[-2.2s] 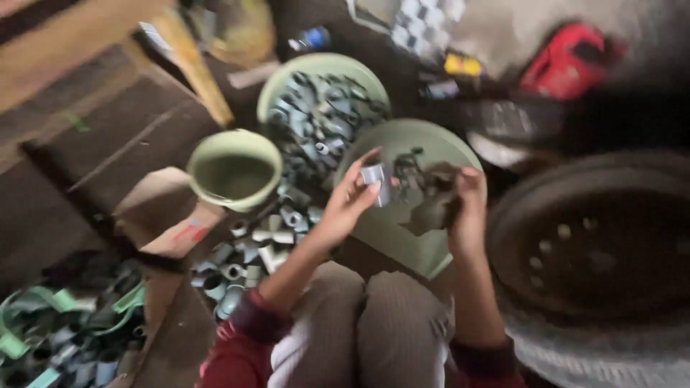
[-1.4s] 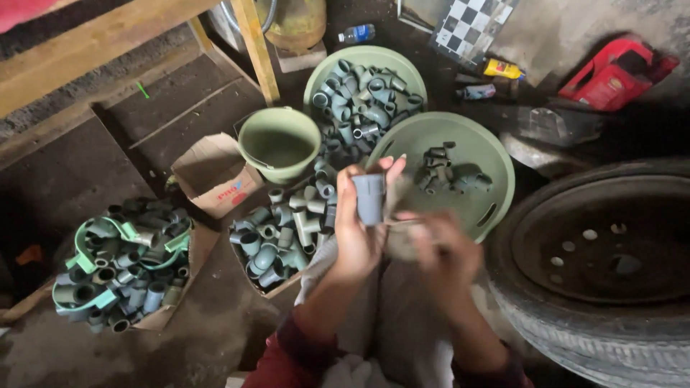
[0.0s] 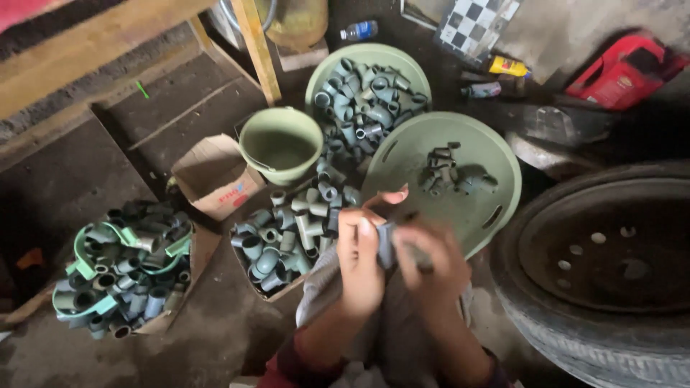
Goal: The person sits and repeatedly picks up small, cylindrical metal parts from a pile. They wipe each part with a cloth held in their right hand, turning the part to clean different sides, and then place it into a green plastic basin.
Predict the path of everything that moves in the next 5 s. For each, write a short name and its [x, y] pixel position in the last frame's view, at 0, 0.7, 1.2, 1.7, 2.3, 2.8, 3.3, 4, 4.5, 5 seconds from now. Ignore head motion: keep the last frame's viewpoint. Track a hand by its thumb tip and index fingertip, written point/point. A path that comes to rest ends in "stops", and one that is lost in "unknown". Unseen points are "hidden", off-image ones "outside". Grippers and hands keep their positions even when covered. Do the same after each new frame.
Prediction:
gray PVC pipe coupling: [384, 244] [374, 228] [363, 228] [363, 236] [356, 216] [377, 207] [356, 215] [364, 228] [347, 227] [345, 226]
gray-brown wiping cloth: [415, 246] [402, 232] [384, 243] [379, 221] [383, 199] [398, 229] [399, 241] [388, 228] [395, 242] [379, 256]
left hand: [361, 222]/[377, 225] [327, 265]/[385, 212] [312, 257]/[372, 217] [339, 202]/[362, 201] [336, 179]/[361, 162] [361, 192]/[377, 189] [329, 185]/[354, 185] [346, 193]/[371, 190] [321, 196]/[343, 181] [320, 200]/[338, 169]
right hand: [404, 234]/[400, 236] [389, 225]/[387, 226] [356, 263]/[371, 242] [376, 243]/[373, 224] [369, 245]/[379, 208] [378, 232]/[380, 227] [396, 253]/[405, 235] [374, 237]/[372, 227] [378, 229]/[380, 220] [364, 249]/[363, 239]

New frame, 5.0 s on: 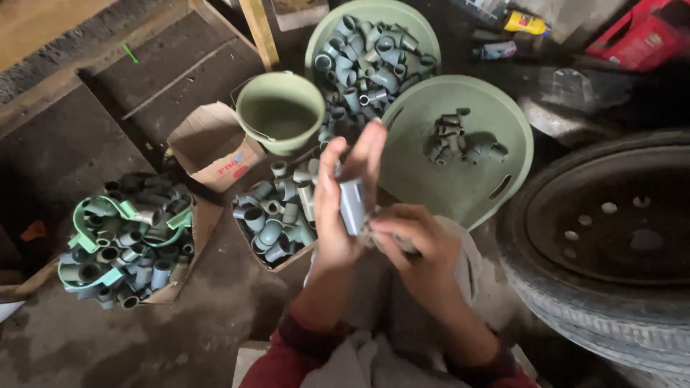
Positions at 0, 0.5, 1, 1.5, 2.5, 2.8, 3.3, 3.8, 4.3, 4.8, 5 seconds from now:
gray PVC pipe coupling: [353, 207] [354, 195] [343, 217] [368, 234] [369, 211] [365, 221] [371, 235] [373, 231] [346, 195] [324, 188] [348, 192]
gray-brown wiping cloth: [388, 237] [383, 226] [386, 246] [400, 226] [395, 220] [375, 214] [375, 216] [384, 211] [424, 214] [377, 222] [391, 225]
left hand: [326, 179]/[345, 144] [328, 170]/[349, 151] [310, 181]/[352, 144] [331, 216]/[391, 181] [345, 200]/[372, 175] [361, 188]/[385, 191] [356, 198]/[377, 219] [350, 192]/[376, 195] [308, 187]/[343, 169] [297, 173]/[329, 157] [320, 186]/[335, 168]
right hand: [373, 230]/[372, 219] [384, 231]/[375, 220] [374, 235]/[370, 223] [393, 232]/[385, 222] [385, 225]/[387, 209] [368, 247]/[354, 246] [384, 246]/[378, 236] [407, 228]/[401, 222] [444, 214]/[453, 193] [384, 228]/[386, 210] [398, 230]/[404, 213]

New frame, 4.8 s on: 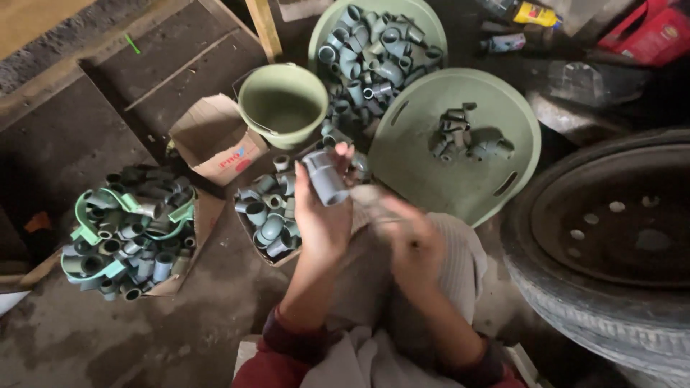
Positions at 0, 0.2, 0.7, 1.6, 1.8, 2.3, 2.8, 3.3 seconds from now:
gray PVC pipe coupling: [325, 178] [349, 182] [350, 190] [375, 192] [380, 193] [387, 198] [366, 194] [377, 209]
gray-brown wiping cloth: [377, 213] [392, 217] [397, 212] [414, 215] [411, 216] [421, 214] [390, 199] [415, 209]
left hand: [297, 163]/[329, 147] [320, 176]/[336, 158] [360, 200]/[329, 201] [380, 204]/[357, 166] [384, 210]/[367, 165] [391, 213]/[370, 200] [376, 213]/[352, 174] [393, 225]/[385, 188]
right hand: [384, 219]/[386, 202] [399, 222]/[405, 204] [382, 213]/[418, 160] [414, 209]/[433, 176] [424, 202]/[434, 170] [422, 205]/[438, 172] [392, 225]/[380, 212] [413, 194]/[400, 190]

